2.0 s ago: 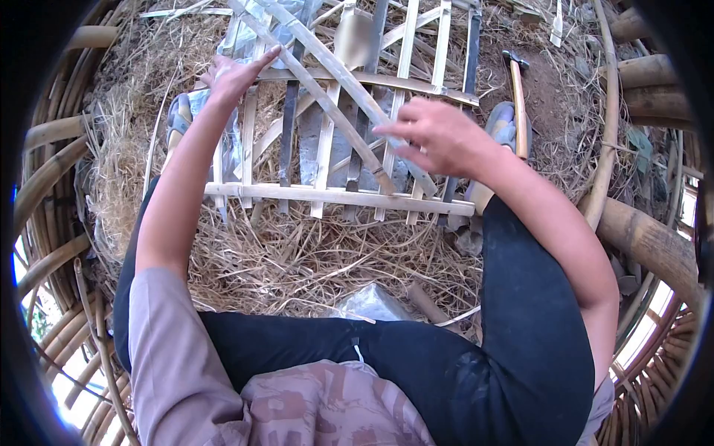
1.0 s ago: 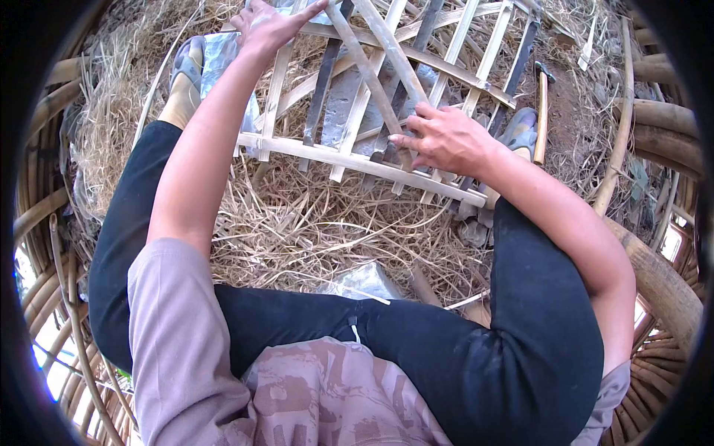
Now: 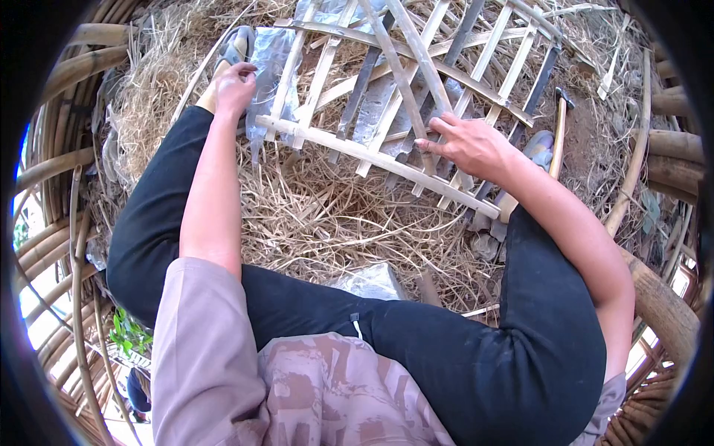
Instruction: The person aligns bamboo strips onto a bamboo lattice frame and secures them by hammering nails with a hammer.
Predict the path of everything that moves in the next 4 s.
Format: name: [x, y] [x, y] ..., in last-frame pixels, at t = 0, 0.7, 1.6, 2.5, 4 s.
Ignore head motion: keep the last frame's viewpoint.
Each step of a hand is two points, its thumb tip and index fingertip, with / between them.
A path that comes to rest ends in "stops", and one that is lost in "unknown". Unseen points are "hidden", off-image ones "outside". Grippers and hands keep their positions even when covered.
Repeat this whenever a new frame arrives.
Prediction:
left hand: [253, 73]/[253, 68] [278, 85]/[269, 84] [276, 80]/[272, 82] [248, 62]/[252, 65] [263, 28]/[263, 26]

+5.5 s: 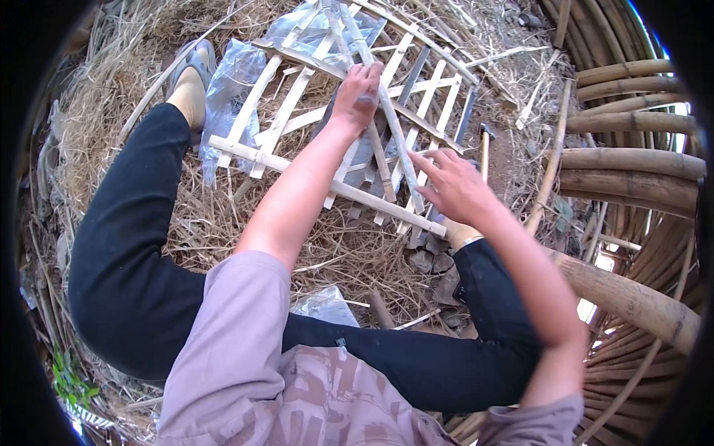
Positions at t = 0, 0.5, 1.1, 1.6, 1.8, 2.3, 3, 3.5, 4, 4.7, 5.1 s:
long brownish bamboo strip: [366, 117] [363, 119] [367, 123] [369, 125] [369, 124] [366, 115] [365, 113] [364, 111] [363, 108] [357, 83] [345, 90]
left hand: [372, 82]/[378, 67] [373, 81]/[379, 72] [374, 81]/[378, 74] [375, 81]/[380, 77] [379, 83]/[382, 79] [375, 81]/[381, 75] [373, 81]/[379, 73] [372, 79]/[377, 70] [370, 79]/[376, 69] outside outside
right hand: [421, 188]/[413, 154] [393, 201]/[433, 187] [376, 199]/[422, 173] [374, 200]/[418, 172] [375, 202]/[416, 174] unknown

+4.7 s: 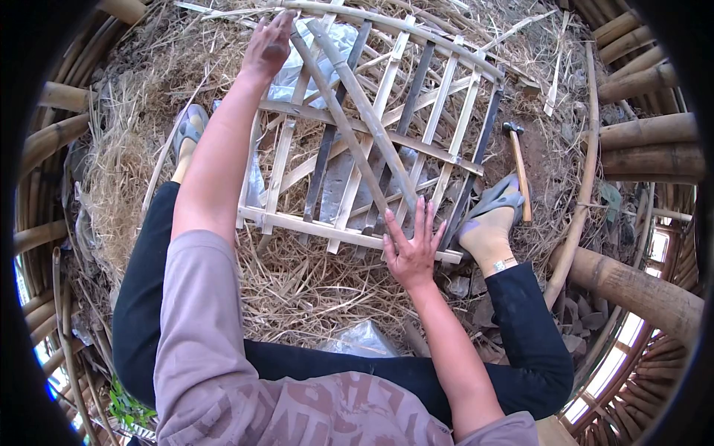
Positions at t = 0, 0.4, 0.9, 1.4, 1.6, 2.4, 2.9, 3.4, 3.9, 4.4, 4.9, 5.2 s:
long brownish bamboo strip: [341, 120] [342, 123] [342, 123] [342, 122] [342, 121] [348, 134] [352, 140] [356, 146] [357, 150] stops
small metal nail: hidden hidden hidden hidden hidden [364, 193] [380, 213] [391, 228] stops
left hand: [283, 28]/[293, 10] [281, 31]/[291, 16] [282, 35]/[293, 18] [285, 28]/[296, 16] [286, 27]/[296, 14] [366, 193]/[370, 186] [379, 216]/[385, 205] [386, 230]/[391, 221] [390, 234]/[392, 226] [393, 235]/[393, 229] [392, 233]/[392, 227] [391, 230]/[391, 223]

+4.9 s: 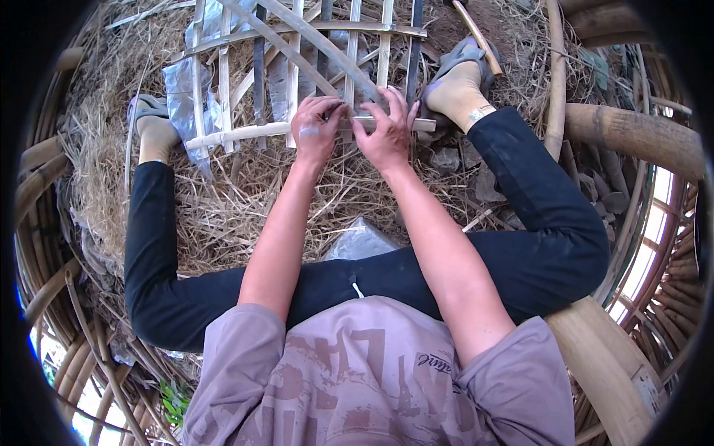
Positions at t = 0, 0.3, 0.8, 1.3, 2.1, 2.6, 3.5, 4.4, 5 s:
left hand: [343, 107]/[341, 101] [342, 105]/[341, 99] [338, 103]/[337, 98] [339, 104]/[338, 99] [296, 44]/[299, 35] [297, 47]/[295, 41] [297, 54]/[294, 49] [254, 36]/[247, 37] [266, 30]/[254, 17]

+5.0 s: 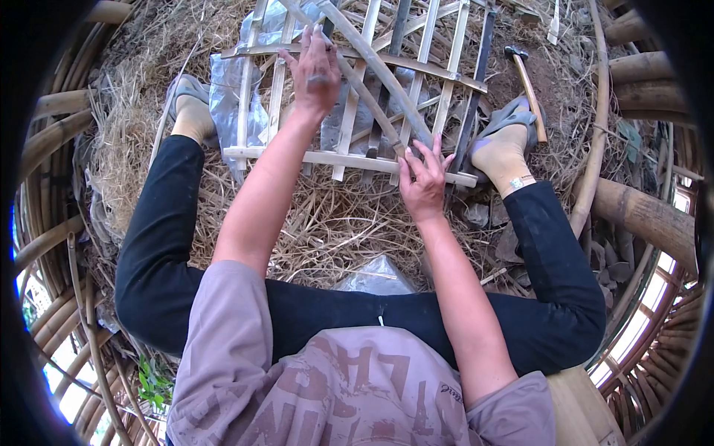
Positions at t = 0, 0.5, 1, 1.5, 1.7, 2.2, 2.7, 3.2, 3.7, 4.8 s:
left hand: [333, 47]/[324, 30] [323, 47]/[321, 31] [323, 47]/[321, 30] [325, 49]/[321, 29] [324, 50]/[319, 31] [325, 57]/[319, 29] [336, 54]/[332, 38] [399, 141]/[400, 136] [396, 127]/[397, 123] [387, 132]/[397, 126]
right hand: [401, 162]/[404, 152] [401, 162]/[404, 151] [396, 167]/[405, 152] [398, 165]/[404, 153] [399, 163]/[409, 154] [398, 158]/[465, 126] [396, 157]/[468, 127] unknown

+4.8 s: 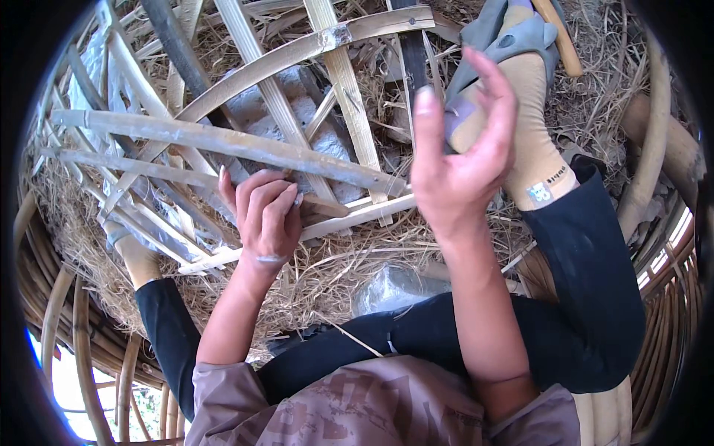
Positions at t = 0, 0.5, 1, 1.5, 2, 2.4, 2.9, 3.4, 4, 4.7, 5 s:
long brownish bamboo strip: [184, 176] [185, 177] [175, 182] [175, 186] [173, 184] [159, 198] [159, 197] [161, 186] [163, 186] [170, 192] [167, 200]
left hand: [291, 189]/[293, 187] [288, 189]/[292, 187] [291, 186]/[290, 186] [289, 186]/[291, 185] [291, 185]/[292, 183] [290, 199]/[296, 195] [315, 226]/[308, 222] [320, 221]/[317, 219] [325, 222]/[318, 221] [323, 223]/[324, 221] [328, 224]/[326, 223]
right hand: [426, 91]/[476, 54] [341, 199]/[402, 60] [338, 207]/[401, 87] [336, 204]/[399, 88] [334, 207]/[400, 86] [333, 203]/[406, 83] [332, 202]/[402, 85] [334, 200]/[398, 87] stops

